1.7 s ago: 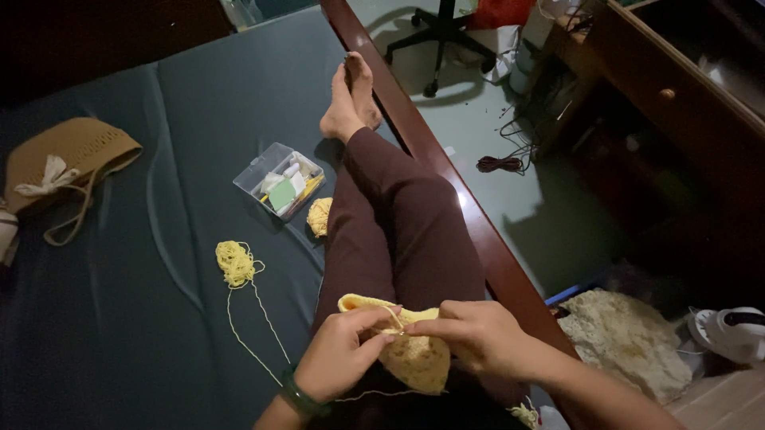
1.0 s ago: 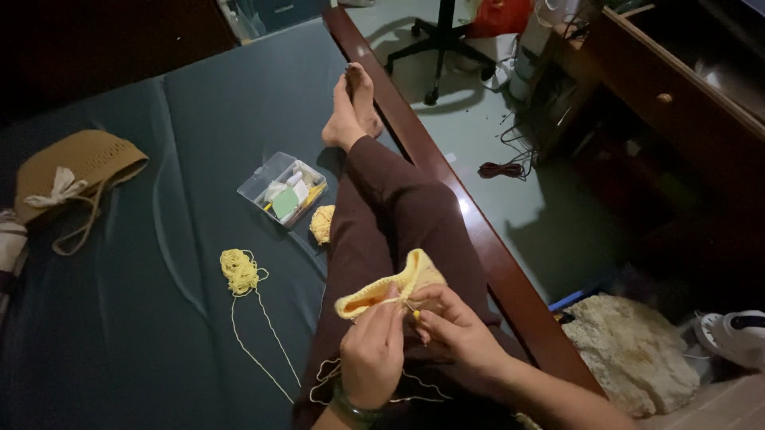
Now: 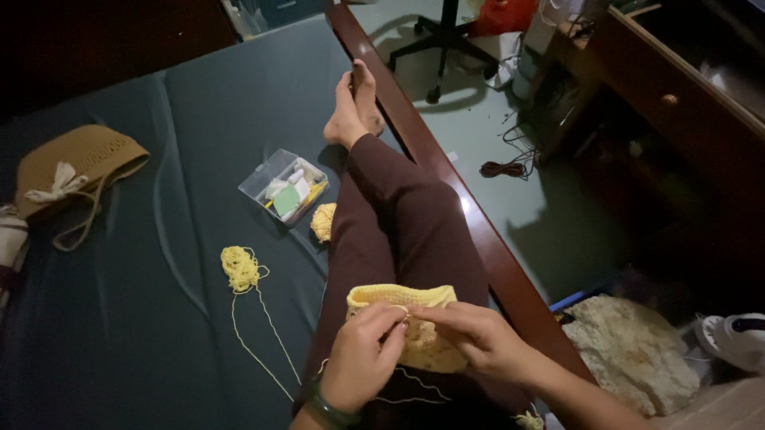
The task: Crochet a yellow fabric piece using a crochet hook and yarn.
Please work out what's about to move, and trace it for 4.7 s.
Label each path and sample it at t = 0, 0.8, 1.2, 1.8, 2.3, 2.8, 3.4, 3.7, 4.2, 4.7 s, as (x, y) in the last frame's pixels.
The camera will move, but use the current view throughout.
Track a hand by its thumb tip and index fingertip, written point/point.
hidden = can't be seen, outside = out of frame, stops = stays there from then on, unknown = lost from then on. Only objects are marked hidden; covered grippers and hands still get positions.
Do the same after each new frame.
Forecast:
yellow crocheted fabric piece: (412, 322) (407, 336) (406, 357) (422, 334) (414, 356) (412, 277) (407, 319) (413, 315) (403, 297) (411, 366)
yellow-handled crochet hook: (430, 314) (432, 317) (441, 325) (433, 319) (432, 323) (418, 307) (431, 317) (424, 316) (421, 315) (429, 324)
left hand: (402, 327)/(410, 317) (398, 328)/(404, 290) (391, 346)/(414, 310) (399, 334)/(415, 310) (396, 337)/(393, 340) (403, 306)/(397, 277) (396, 321)/(401, 324) (400, 327)/(405, 324) (405, 317)/(404, 291) (397, 341)/(407, 309)
right hand: (447, 329)/(415, 312) (446, 326)/(427, 317) (438, 341)/(430, 326) (456, 333)/(418, 318) (448, 323)/(413, 327) (422, 312)/(412, 297) (451, 325)/(430, 313) (441, 326)/(408, 314) (428, 322)/(419, 313) (437, 325)/(424, 319)

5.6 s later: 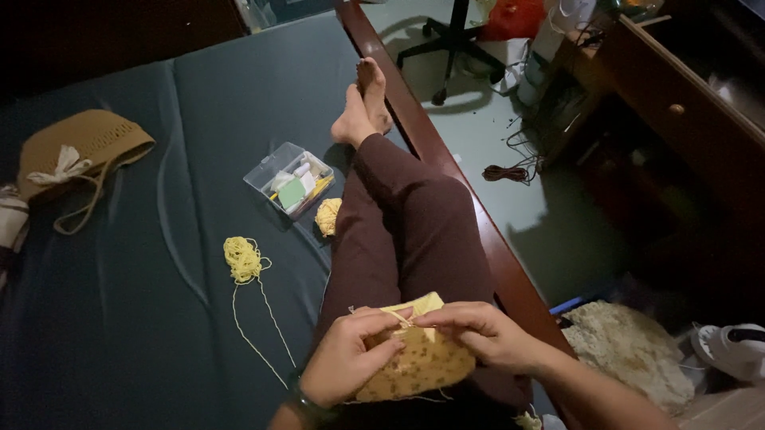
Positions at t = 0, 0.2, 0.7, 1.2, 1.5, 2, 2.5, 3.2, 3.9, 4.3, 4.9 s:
yellow crocheted fabric piece: (416, 354) (412, 351) (399, 288) (412, 324) (414, 319) (416, 315) (418, 365) (422, 360) (409, 350) (410, 286) (413, 340)
yellow-handled crochet hook: (430, 324) (432, 327) (424, 314) (434, 311) (438, 322) (429, 320) (432, 318) (431, 341) (438, 327) (420, 317) (439, 333)
left hand: (402, 342)/(413, 327) (398, 342)/(401, 326) (400, 313)/(408, 300) (400, 324)/(406, 293) (400, 327)/(403, 331) (413, 326)/(417, 298) (394, 334)/(400, 313) (403, 352)/(415, 339) (396, 342)/(397, 336) (402, 317)/(403, 301) (393, 340)/(407, 320)
right hand: (454, 331)/(419, 324) (450, 334)/(418, 330) (444, 327)/(412, 312) (437, 316)/(421, 310) (456, 332)/(434, 318) (444, 332)/(418, 322) (437, 321)/(426, 317) (438, 346)/(410, 330) (444, 337)/(417, 332) (426, 319)/(418, 308) (440, 361)/(439, 330)

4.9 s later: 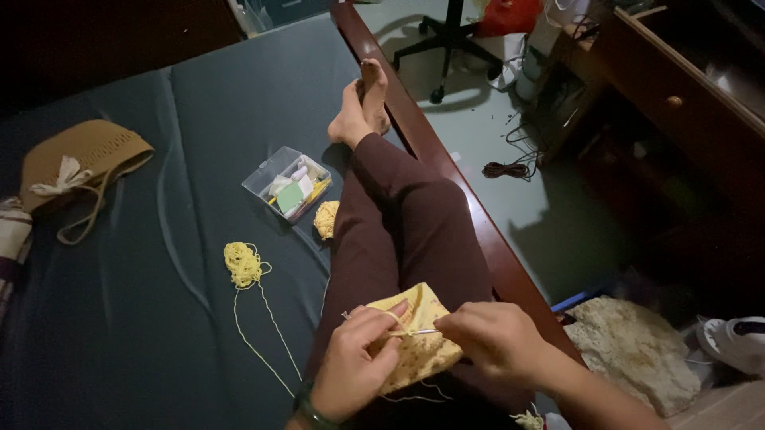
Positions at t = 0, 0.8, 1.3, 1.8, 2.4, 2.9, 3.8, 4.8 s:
yellow crocheted fabric piece: (414, 338) (412, 299) (412, 384) (421, 364) (409, 354) (426, 297) (426, 344) (410, 383)
yellow-handled crochet hook: (440, 330) (427, 322) (443, 330) (425, 336) (440, 331) (420, 320) (432, 334) (445, 334)
left hand: (394, 338)/(407, 318) (407, 321)/(414, 318) (403, 364)/(418, 341) (405, 354)/(422, 327) (398, 346)/(392, 348) (407, 319)/(409, 310) (408, 347)/(417, 348) (387, 361)/(414, 336)
right hand: (441, 358)/(440, 327) (433, 331)/(420, 316) (445, 338)/(429, 334) (467, 354)/(409, 337) (455, 327)/(413, 335) (424, 325)/(417, 309) (446, 345)/(415, 327) (445, 347)/(433, 337)

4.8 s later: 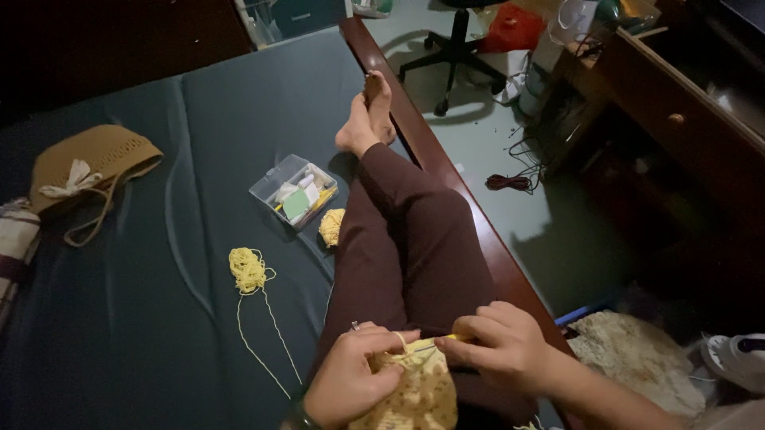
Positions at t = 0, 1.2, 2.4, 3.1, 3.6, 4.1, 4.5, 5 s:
yellow crocheted fabric piece: (416, 388) (406, 305) (413, 333) (414, 392) (426, 380) (413, 376) (405, 311) (420, 358)
yellow-handled crochet hook: (452, 339) (429, 329) (435, 341) (447, 342) (432, 345) (446, 345) (429, 328) (445, 327)
left hand: (393, 366)/(420, 341) (409, 336)/(413, 306) (414, 346)/(418, 317) (396, 374)/(397, 372) (412, 361)/(423, 321) (406, 366)/(415, 349) (411, 342)/(412, 307) (404, 342)/(415, 314)
right hand: (451, 352)/(440, 341) (459, 352)/(418, 326) (444, 352)/(419, 339) (450, 353)/(436, 346) (448, 350)/(416, 346) (453, 352)/(422, 350) (444, 353)/(415, 326) (448, 329)/(429, 327)

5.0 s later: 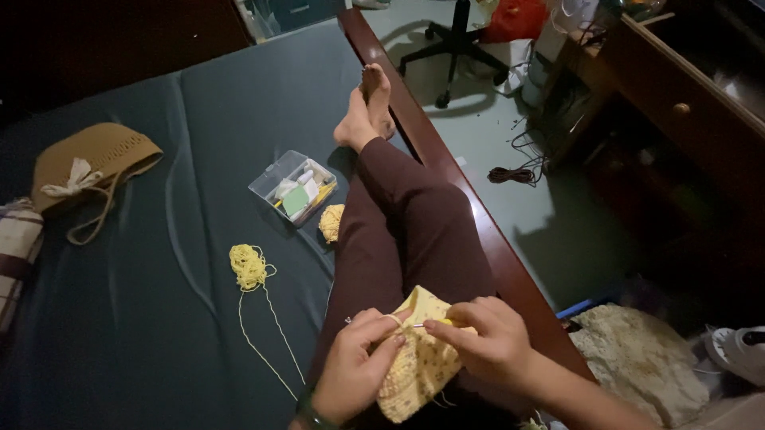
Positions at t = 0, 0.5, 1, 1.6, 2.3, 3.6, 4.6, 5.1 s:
yellow crocheted fabric piece: (418, 354) (429, 338) (418, 317) (422, 391) (428, 387) (425, 354) (437, 330) (430, 316)
yellow-handled crochet hook: (443, 322) (446, 336) (436, 327) (446, 334) (455, 337) (451, 331) (468, 328) (450, 320)
left hand: (402, 338)/(414, 310) (405, 346)/(400, 353) (409, 332)/(413, 302) (411, 360)/(418, 358) (416, 368)/(432, 342) (413, 342)/(419, 344) (422, 334)/(434, 329) (418, 330)/(434, 319)
right hand: (447, 324)/(426, 322) (450, 348)/(421, 326) (446, 341)/(420, 321) (454, 338)/(435, 335) (461, 350)/(444, 343) (467, 337)/(428, 331) (474, 342)/(457, 313) (475, 332)/(435, 317)

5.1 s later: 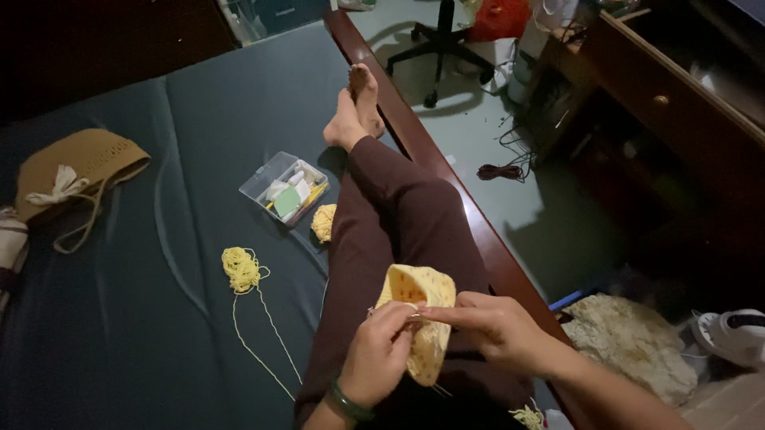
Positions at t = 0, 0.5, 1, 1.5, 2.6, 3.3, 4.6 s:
yellow crocheted fabric piece: (421, 313) (411, 314) (434, 387) (434, 392) (430, 350) (424, 285) (368, 281)
yellow-handled crochet hook: (440, 317) (433, 314) (434, 334) (450, 336) (481, 408) (403, 270) (360, 267)
left hand: (409, 328)/(424, 316) (419, 320)/(405, 288) (424, 357)/(424, 355) (430, 363)/(419, 370) (452, 407)/(421, 407) (385, 290)/(391, 294) (328, 278)/(331, 278)
right hand: (465, 328)/(426, 314) (442, 325)/(420, 311) (446, 331)/(438, 333) (468, 339)/(441, 334) (471, 360)/(443, 353) (481, 252)/(474, 259) (492, 290)/(489, 255)

